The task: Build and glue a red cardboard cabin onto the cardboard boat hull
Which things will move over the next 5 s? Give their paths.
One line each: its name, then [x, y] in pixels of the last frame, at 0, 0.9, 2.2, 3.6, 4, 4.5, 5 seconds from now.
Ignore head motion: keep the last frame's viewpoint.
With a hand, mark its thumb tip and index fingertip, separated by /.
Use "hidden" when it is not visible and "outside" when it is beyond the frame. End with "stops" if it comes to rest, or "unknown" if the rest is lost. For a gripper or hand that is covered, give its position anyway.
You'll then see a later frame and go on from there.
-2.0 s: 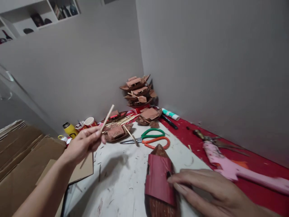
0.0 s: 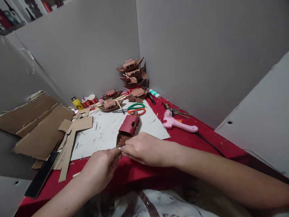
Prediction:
short wooden stick: [121, 148] [128, 154] [147, 143] [143, 179] [147, 184] [152, 200] [158, 214]
long wooden stick: [77, 175] [92, 179] [85, 121] [89, 124] stops
left hand: [119, 156]/[120, 165] [122, 161]/[128, 162] [94, 122]/[93, 118] [84, 169]/[94, 162] [141, 192]/[141, 194] [144, 204]/[146, 205] outside/[155, 213]
right hand: [127, 153]/[128, 154] [129, 154]/[134, 165] [153, 143]/[147, 153] [146, 172]/[141, 169] [154, 173]/[151, 186] [155, 192]/[163, 215] [166, 208]/outside

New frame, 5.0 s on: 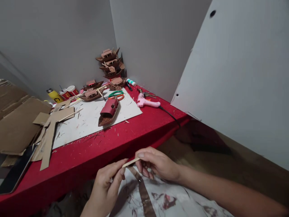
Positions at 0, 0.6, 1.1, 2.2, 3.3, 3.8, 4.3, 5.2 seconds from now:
short wooden stick: [131, 162] [137, 181] [145, 193] [142, 183] [88, 104] [88, 109] [89, 109] [62, 103]
orange and green scissors: [113, 96] [113, 96] [113, 96] [113, 96] [113, 96] [110, 98] [121, 96] hidden
left hand: [124, 172]/[129, 162] [128, 178]/[130, 177] [143, 201]/[147, 202] [145, 184]/[146, 197] [89, 111]/[90, 112] [90, 112]/[91, 115] [90, 112]/[92, 112] [62, 109]/[66, 110]
right hand: [136, 155]/[139, 172] [143, 179]/[146, 194] [146, 188]/[149, 198] [147, 186]/[152, 195] [121, 93]/[120, 93] [115, 101]/[114, 98] [125, 96]/[126, 94] unknown

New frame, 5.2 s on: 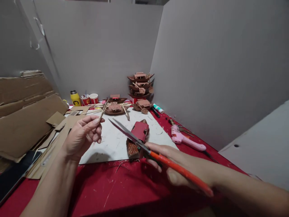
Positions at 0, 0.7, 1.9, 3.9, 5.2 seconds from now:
cardboard boat with red cabin: [138, 136] [138, 136] [138, 136] [81, 117] [85, 114]
short wooden stick: [103, 111] [103, 126] [95, 119] [126, 122] [128, 128]
orange and green scissors: hidden [134, 144] [108, 132] [141, 139] [136, 140]
left hand: [101, 120]/[102, 121] [111, 129]/[111, 134] [94, 124]/[91, 127] [64, 116]/[59, 115] [129, 138]/[126, 139]

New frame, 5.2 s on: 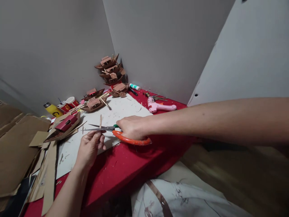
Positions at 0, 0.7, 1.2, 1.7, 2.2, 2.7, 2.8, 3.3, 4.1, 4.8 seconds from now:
short wooden stick: [101, 124] [103, 124] [103, 130] [95, 129] [82, 126] [79, 127] [80, 126] [83, 126] stops
orange and green scissors: [115, 130] [117, 129] [122, 126] [112, 120] [111, 125] [106, 128] [107, 128] stops
left hand: [104, 132]/[104, 134] [107, 131]/[108, 134] [104, 130]/[104, 130] [95, 128]/[92, 127] [82, 126]/[80, 123] [80, 129]/[73, 128] [80, 129]/[74, 128] [82, 129]/[77, 127] stops
right hand: [117, 138]/[121, 133] [118, 136]/[125, 132] [127, 132]/[130, 130] [110, 129]/[121, 130] [103, 135]/[114, 130] [103, 141]/[111, 128] [104, 141]/[112, 128] [105, 142]/[112, 129] stops

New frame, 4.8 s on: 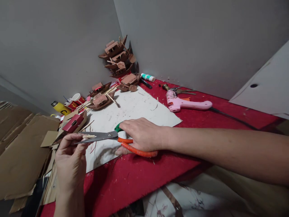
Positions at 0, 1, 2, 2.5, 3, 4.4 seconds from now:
short wooden stick: [88, 137] [87, 136] [87, 137] [83, 136] [92, 138] [98, 137]
left hand: [87, 139]/[79, 137] [83, 137]/[77, 138] [84, 138]/[78, 138] [82, 137]/[77, 134] [92, 141]/[89, 139] [101, 141]/[99, 140]
right hand: [115, 153]/[124, 135] [114, 156]/[122, 136] [114, 155]/[124, 137] [114, 155]/[120, 133] [112, 156]/[118, 133] [122, 148]/[124, 137]

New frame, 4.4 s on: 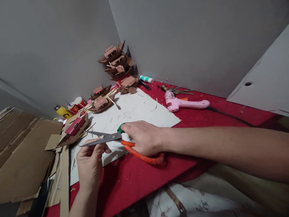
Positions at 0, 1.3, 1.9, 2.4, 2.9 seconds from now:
short wooden stick: [100, 139] [104, 138] [98, 133] [95, 139] hidden
orange and green scissors: [121, 137] [121, 137] [120, 126] [125, 130] [122, 132]
left hand: [102, 142]/[101, 142] [106, 142]/[106, 145] [99, 136]/[96, 133] [94, 135]/[95, 140] [109, 138]/[110, 153]
right hand: [123, 148]/[125, 138] [123, 146]/[124, 134] [122, 133]/[128, 128] [132, 133]/[136, 130] [120, 143]/[121, 136]

